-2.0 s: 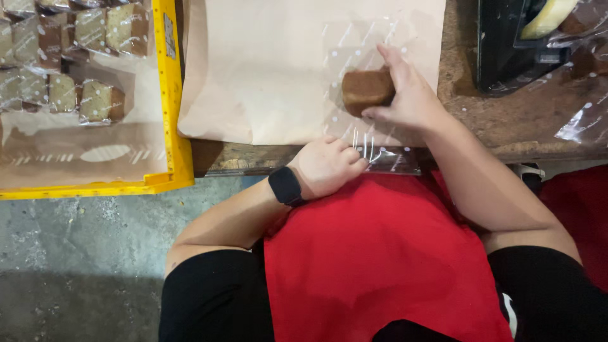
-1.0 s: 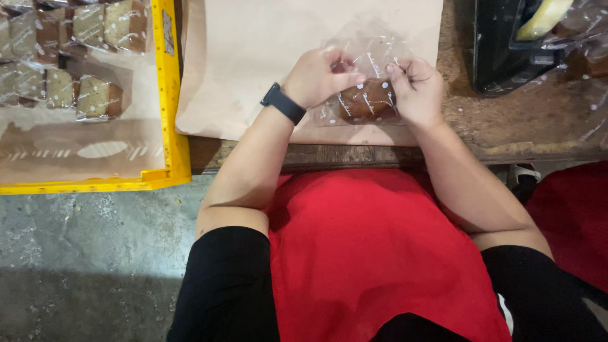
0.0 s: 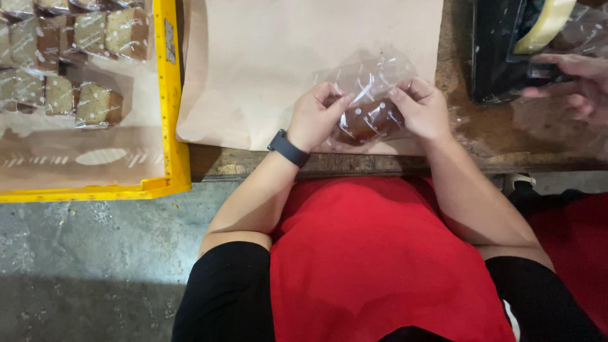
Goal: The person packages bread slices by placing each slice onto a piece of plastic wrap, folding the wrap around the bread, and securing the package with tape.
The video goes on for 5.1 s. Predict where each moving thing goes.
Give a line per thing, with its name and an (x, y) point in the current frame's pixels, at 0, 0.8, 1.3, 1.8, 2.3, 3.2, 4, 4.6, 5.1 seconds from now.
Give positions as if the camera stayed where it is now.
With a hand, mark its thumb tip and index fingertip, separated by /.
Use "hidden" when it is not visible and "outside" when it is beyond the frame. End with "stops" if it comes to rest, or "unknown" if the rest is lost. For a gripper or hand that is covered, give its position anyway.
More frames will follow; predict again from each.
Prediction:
brown bread slice: (369, 120) (369, 116) (368, 116) (381, 114) (381, 123) (375, 117) (371, 113) stops
clear printed plastic wrap: (367, 101) (368, 97) (367, 99) (381, 97) (383, 106) (377, 114) (380, 109) stops
left hand: (348, 100)/(342, 99) (345, 95)/(341, 76) (337, 95)/(333, 74) (382, 135)/(381, 98) (377, 142)/(381, 109) (366, 122)/(370, 98) (350, 142)/(364, 130) stops
right hand: (395, 88)/(393, 91) (394, 80)/(391, 83) (392, 82)/(393, 89) (408, 87)/(415, 86) (391, 75)/(388, 53) (387, 116)/(386, 115) (479, 98)/(483, 94) (570, 83)/(559, 81) (389, 116)/(395, 124)

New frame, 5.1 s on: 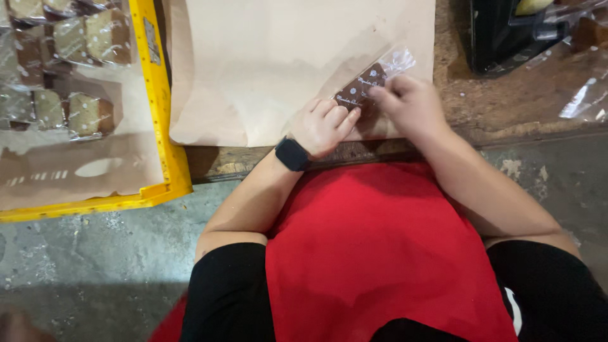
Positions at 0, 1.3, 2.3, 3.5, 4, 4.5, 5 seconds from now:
brown bread slice: (362, 89) (391, 88) (393, 88) (398, 91) (405, 95) (408, 97) (400, 88)
clear printed plastic wrap: (371, 84) (392, 81) (394, 86) (403, 90) (411, 92) (411, 94) (400, 83)
left hand: (343, 126)/(357, 111) (377, 110)/(382, 77) (392, 87)/(389, 76) (386, 113)/(409, 100) (388, 117)/(416, 103) (388, 119)/(406, 107) (394, 110)/(378, 96)
right hand: (379, 91)/(387, 99) (393, 104)/(413, 78) (400, 87)/(401, 79) outside (464, 75)/(465, 90) (412, 101)/(439, 113) (400, 114)/(416, 70)

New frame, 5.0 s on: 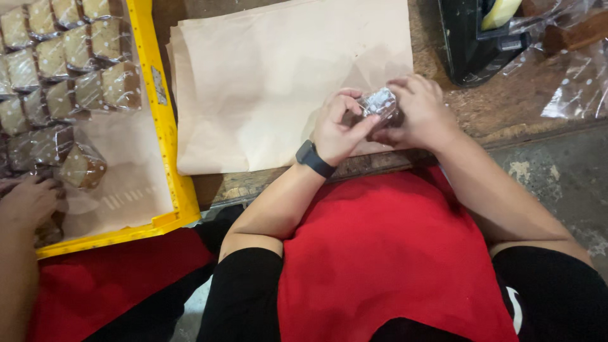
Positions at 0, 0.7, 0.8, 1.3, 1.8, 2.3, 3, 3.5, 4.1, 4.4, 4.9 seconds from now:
brown bread slice: (379, 105) (373, 114) (373, 111) (388, 107) (383, 122) (388, 103) (385, 116) (381, 121) (382, 123) (384, 120) (381, 118)
clear printed plastic wrap: (379, 102) (384, 110) (382, 106) (389, 102) (385, 116) (388, 103) (385, 116) (381, 119) (382, 123) (385, 118) (384, 118)
left hand: (376, 125)/(360, 114) (369, 130)/(359, 90) (370, 130)/(364, 94) (379, 135)/(375, 92) (376, 138)/(365, 113) (377, 131)/(366, 109) (381, 129)/(381, 119) (377, 124)/(380, 107) (374, 121)/(380, 112) (377, 143)/(385, 125) (379, 141)/(385, 130)
right hand: (384, 129)/(392, 90) (415, 105)/(415, 77) (414, 128)/(408, 91) (400, 130)/(409, 94) (405, 107)/(407, 89) (389, 130)/(399, 104) (387, 135)/(382, 117) (391, 123)/(397, 97) (388, 122)/(389, 121) (407, 118)/(400, 117) (511, 25)/(508, 27)

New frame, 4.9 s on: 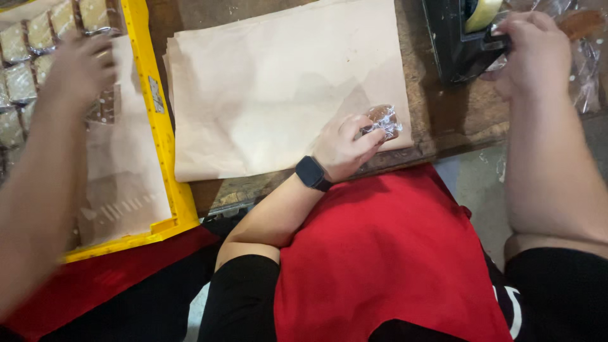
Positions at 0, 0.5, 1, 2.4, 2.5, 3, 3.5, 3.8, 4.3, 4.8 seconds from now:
brown bread slice: (380, 123) (384, 118) (385, 116) (97, 134) hidden hidden hidden hidden hidden hidden
clear printed plastic wrap: (383, 123) (386, 118) (387, 117) (94, 135) hidden hidden hidden hidden hidden hidden
brown bread slice: (579, 25) (579, 25) (579, 25) hidden hidden (360, 98) (315, 106) (315, 106) (315, 106) (337, 118)
clear printed plastic wrap: (586, 65) (586, 65) (586, 65) hidden hidden (352, 138) (288, 147) (328, 97) (313, 92) (345, 93)
left hand: (378, 144)/(383, 135) (379, 142)/(389, 133) (381, 139)/(391, 123) (139, 139)/(137, 122) (125, 145)/(129, 130) (227, 232)/(233, 220) (337, 277)/(357, 239) (337, 155)/(313, 110) (337, 159)/(348, 136) (338, 165)/(328, 141)
right hand: (508, 26)/(506, 28) (408, 117)/(409, 125) (394, 133)/(400, 132) unknown

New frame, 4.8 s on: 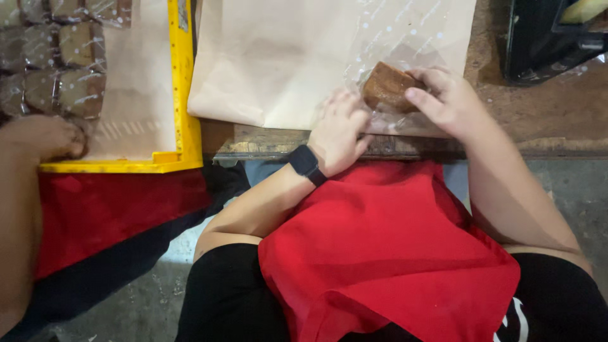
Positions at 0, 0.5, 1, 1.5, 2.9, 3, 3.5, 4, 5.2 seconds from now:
brown bread slice: (390, 88) (387, 59) (385, 55) (389, 69) (381, 52) (384, 64) (383, 93) (387, 109) (376, 122)
clear printed plastic wrap: (397, 65) (391, 72) (391, 69) (389, 48) (384, 45) (383, 47) (386, 60) (387, 95) (382, 112)
left hand: (369, 143)/(365, 114) (364, 153)/(368, 150) (348, 135)/(371, 118) (377, 59)/(376, 32) (383, 81)/(388, 44) (382, 88)/(390, 51) (378, 115)/(393, 81) (380, 102)/(376, 83) (369, 110)/(369, 98)
right hand: (401, 103)/(406, 69) (393, 79)/(404, 42) (394, 71)/(406, 22) (404, 75)/(405, 72) (388, 21)/(389, 8) (389, 23)/(393, 13) (397, 16)/(396, 9) (402, 78)/(400, 79) (391, 110)/(392, 99)

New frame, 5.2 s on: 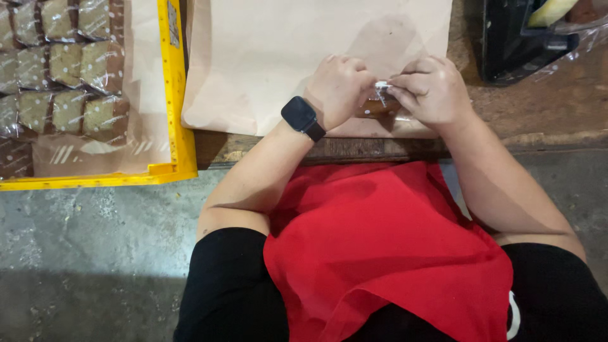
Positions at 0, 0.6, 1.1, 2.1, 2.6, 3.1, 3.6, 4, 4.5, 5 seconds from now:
brown bread slice: (381, 103) (375, 101) (374, 102) (391, 87) (389, 94) (386, 89) (385, 94) (403, 97) stops
clear printed plastic wrap: (382, 97) (377, 96) (377, 97) (398, 77) (397, 85) (395, 79) (392, 85) (411, 75) (405, 82) (405, 88)
left hand: (370, 96)/(369, 84) (359, 84)/(358, 80) (352, 88)/(358, 82) (363, 118)/(375, 105) (364, 119)/(379, 106) (363, 120)/(374, 109) (364, 99)/(367, 84) (393, 115)/(388, 98) (392, 112)/(400, 86) (402, 90)/(397, 76)
right hand: (392, 93)/(392, 82) (397, 86)/(395, 71) (405, 87)/(399, 83) (582, 47)/(592, 39) (594, 35)/(592, 31) (408, 79)/(408, 79) (404, 106)/(418, 104) (397, 101)/(419, 86) (406, 107)/(413, 87) (411, 88)/(419, 76)

